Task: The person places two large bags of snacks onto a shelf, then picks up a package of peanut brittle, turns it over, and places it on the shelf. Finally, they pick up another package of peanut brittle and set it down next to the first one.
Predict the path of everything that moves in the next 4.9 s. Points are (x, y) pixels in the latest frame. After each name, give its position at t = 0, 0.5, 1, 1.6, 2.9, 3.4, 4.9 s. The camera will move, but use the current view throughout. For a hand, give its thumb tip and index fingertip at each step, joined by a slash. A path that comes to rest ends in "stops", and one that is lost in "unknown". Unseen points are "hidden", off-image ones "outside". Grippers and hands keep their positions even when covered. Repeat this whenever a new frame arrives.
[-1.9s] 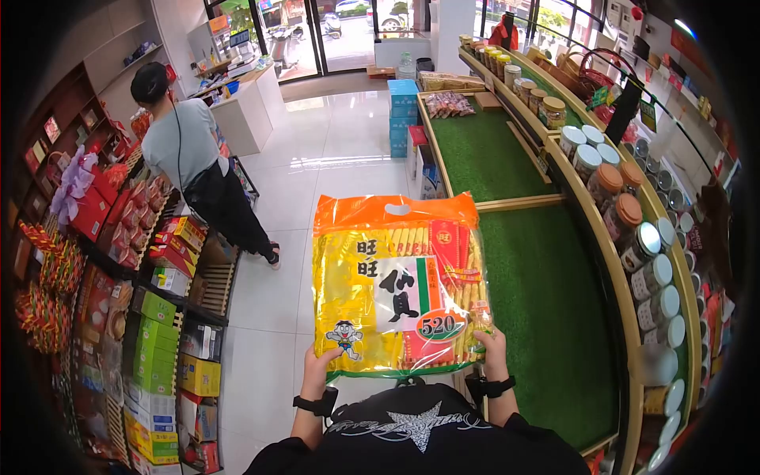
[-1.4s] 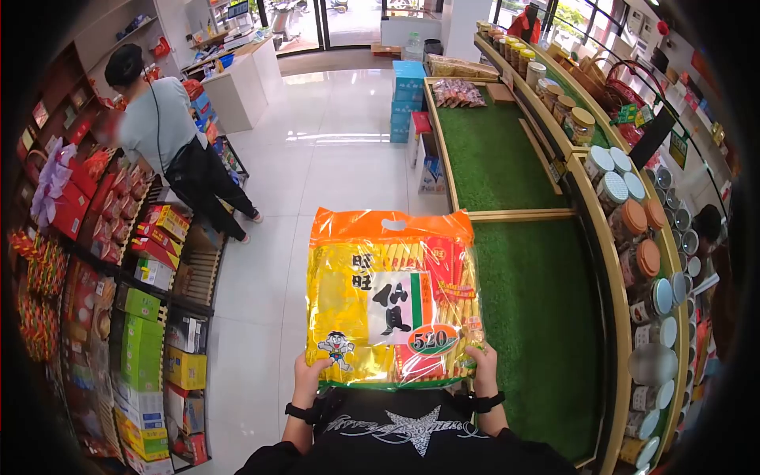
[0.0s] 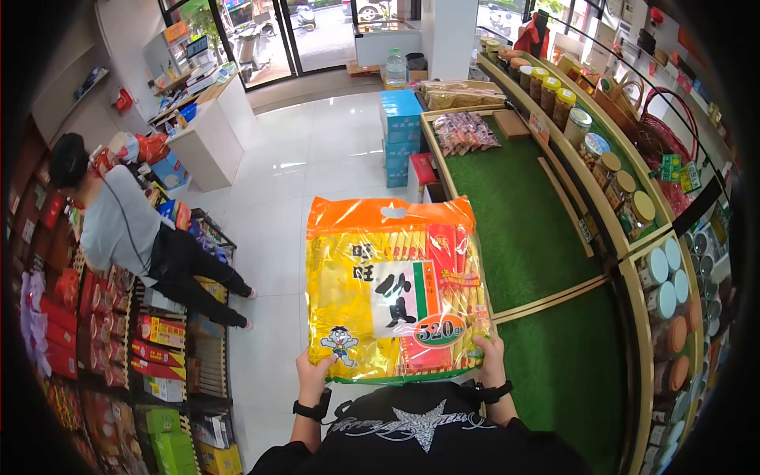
yellow rice cracker bag: (395, 292) (419, 236) (400, 184) (386, 166) (481, 138) (484, 159) (492, 187)
left hand: (332, 356)/(330, 346) (363, 295)/(361, 285) (339, 211)/(339, 205) (332, 184)/(333, 181) (438, 110)/(441, 112) (451, 126)/(453, 130) (447, 170)/(455, 166)

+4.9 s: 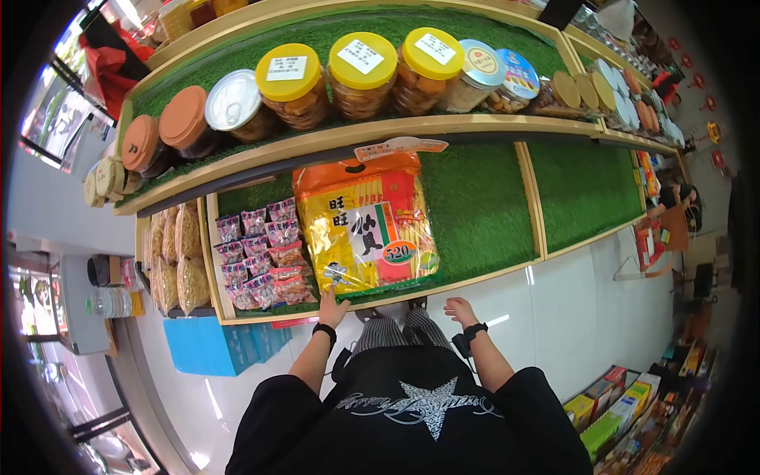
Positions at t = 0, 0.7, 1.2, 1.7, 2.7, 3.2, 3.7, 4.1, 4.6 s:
yellow rice cracker bag: (366, 228) (495, 194) stops
left hand: (349, 302)/(330, 284) (381, 296)/(364, 284) (535, 284)/(537, 280) (599, 293)/(600, 294) (641, 246)/(641, 247) (666, 260)/(667, 259) (669, 254)/(668, 253) (675, 235)/(675, 233) (673, 228)/(673, 227)
right hand: (447, 300)/(445, 301) (491, 311)/(484, 308) (585, 344)/(580, 338) (600, 369)/(596, 364) (646, 308)/(645, 306) (667, 304)/(666, 302) (669, 299)/(667, 296) (680, 271)/(679, 270) (679, 263)/(678, 261)

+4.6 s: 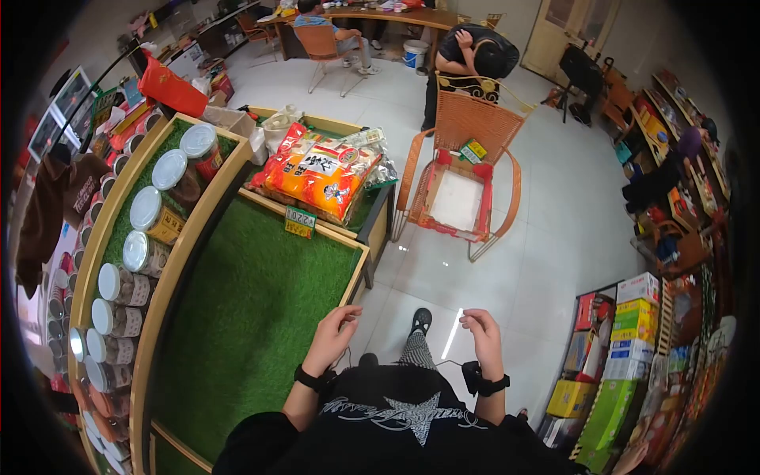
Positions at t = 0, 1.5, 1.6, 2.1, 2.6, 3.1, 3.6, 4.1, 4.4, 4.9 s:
orange and red snow cracker bag: (318, 171) (318, 171) (318, 171) (318, 171) (316, 168) (317, 174) (324, 172) (313, 172) (304, 212) (372, 352)
left hand: (355, 324)/(358, 310) (337, 197)/(331, 187) (330, 199)/(323, 189) (312, 193)/(302, 189) (328, 206)/(318, 217) (325, 200)/(323, 219) (335, 189)/(338, 197) (331, 182)/(324, 194) (350, 231)/(342, 242) (454, 350)/(445, 360)
right hand: (468, 321)/(465, 315) (417, 161)/(412, 160) (409, 158)/(404, 158) (356, 132)/(351, 134) (359, 151)/(359, 152) (362, 154)/(366, 157) (366, 153)/(369, 159) (354, 144)/(354, 150) (347, 165)/(345, 170) (378, 268)/(372, 271)

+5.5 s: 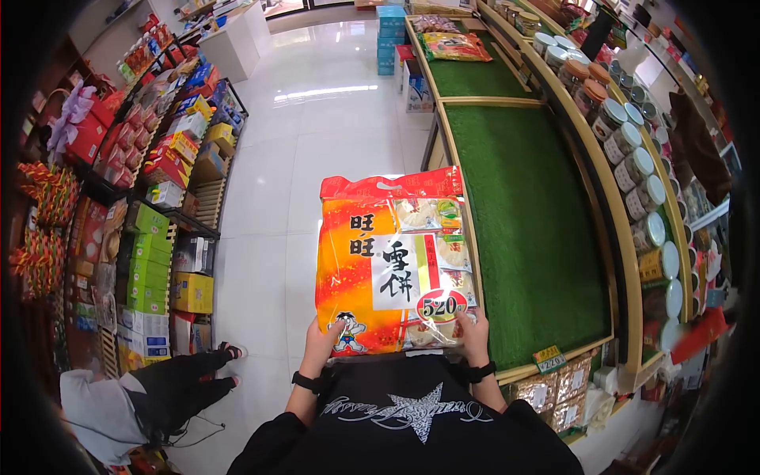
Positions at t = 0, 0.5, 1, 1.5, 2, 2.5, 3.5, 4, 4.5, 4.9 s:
orange and red snow cracker bag: (394, 264) (416, 179) (419, 167) (389, 104) (352, 99) (351, 63) (378, 34) (376, 28) (414, 23) (440, 27)
left hand: (342, 321)/(339, 311) (374, 233)/(368, 228) (380, 207)/(374, 204) (343, 132)/(340, 131) (311, 129)/(309, 129) (322, 84)/(319, 85) (347, 38)/(346, 41) (342, 30)/(342, 32) (381, 18)/(381, 20) (407, 19)/(408, 22)
right hand: (458, 313)/(460, 307) (485, 221)/(484, 219) (480, 204)/(480, 204) (444, 136)/(445, 137) (404, 117)/(406, 118) (401, 73)/(402, 75) (411, 42)/(412, 45) (400, 36)/(402, 39) (432, 34)/(433, 38) (454, 38)/(456, 44)

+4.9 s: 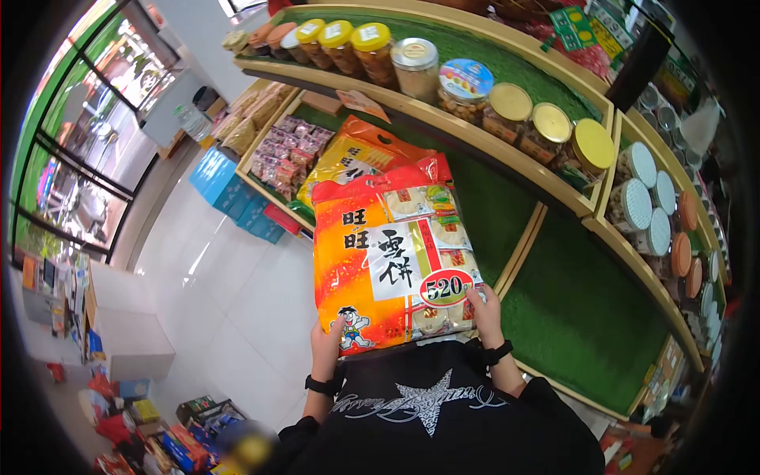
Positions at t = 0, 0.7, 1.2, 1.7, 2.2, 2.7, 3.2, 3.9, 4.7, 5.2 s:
orange and red snow cracker bag: (393, 255) (453, 239) (462, 230) (452, 236) (453, 233) (531, 256) stops
left hand: (341, 319)/(340, 311) (387, 250)/(387, 247) (419, 230)/(414, 232) (403, 246)/(402, 243) (387, 254)/(381, 243) (392, 265)/(392, 262) (455, 325)/(460, 319) (505, 444)/(511, 440) (588, 441)/(591, 438) (595, 417)/(597, 414)
right hand: (468, 290)/(467, 287) (494, 297)/(493, 295) (487, 271)/(485, 280) (469, 282)/(473, 287) (451, 302)/(466, 305) (455, 342)/(460, 343) (487, 387)/(493, 384) outside outside outside

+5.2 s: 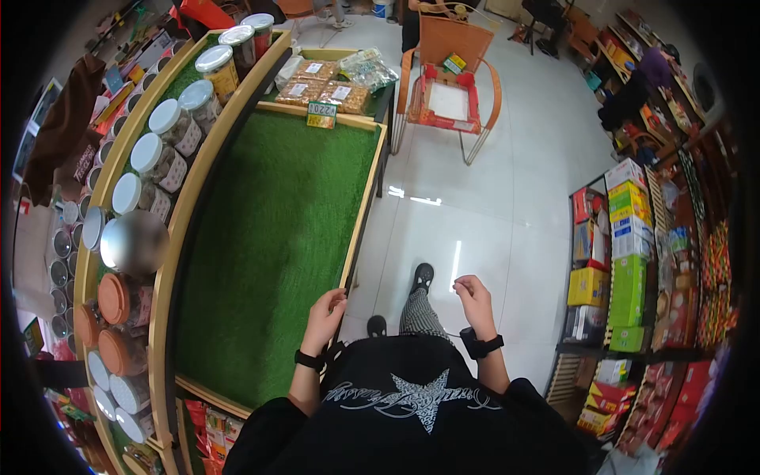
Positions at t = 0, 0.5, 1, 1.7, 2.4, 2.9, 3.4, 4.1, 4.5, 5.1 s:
clear package of peanut brittle: (343, 96) (343, 96) (343, 96) (343, 96) (343, 96) (343, 96) (340, 97) (343, 98) (355, 89) (346, 75)
left hand: (344, 303)/(343, 292) (399, 197)/(389, 183) (423, 164)/(416, 157) (392, 98)/(389, 96) (358, 81)/(352, 85) (353, 105)/(357, 112) (356, 101)/(354, 120) (354, 105)/(356, 114) (354, 96)/(364, 102) (365, 78)/(360, 89)
right hand: (457, 286)/(457, 284) (498, 193)/(496, 188) (499, 167)/(494, 167) (452, 93)/(448, 94) (382, 56)/(380, 59) (374, 74)/(374, 82) (365, 87)/(366, 93) (368, 93)/(369, 96) (372, 83)/(377, 93) (368, 61)/(361, 68)

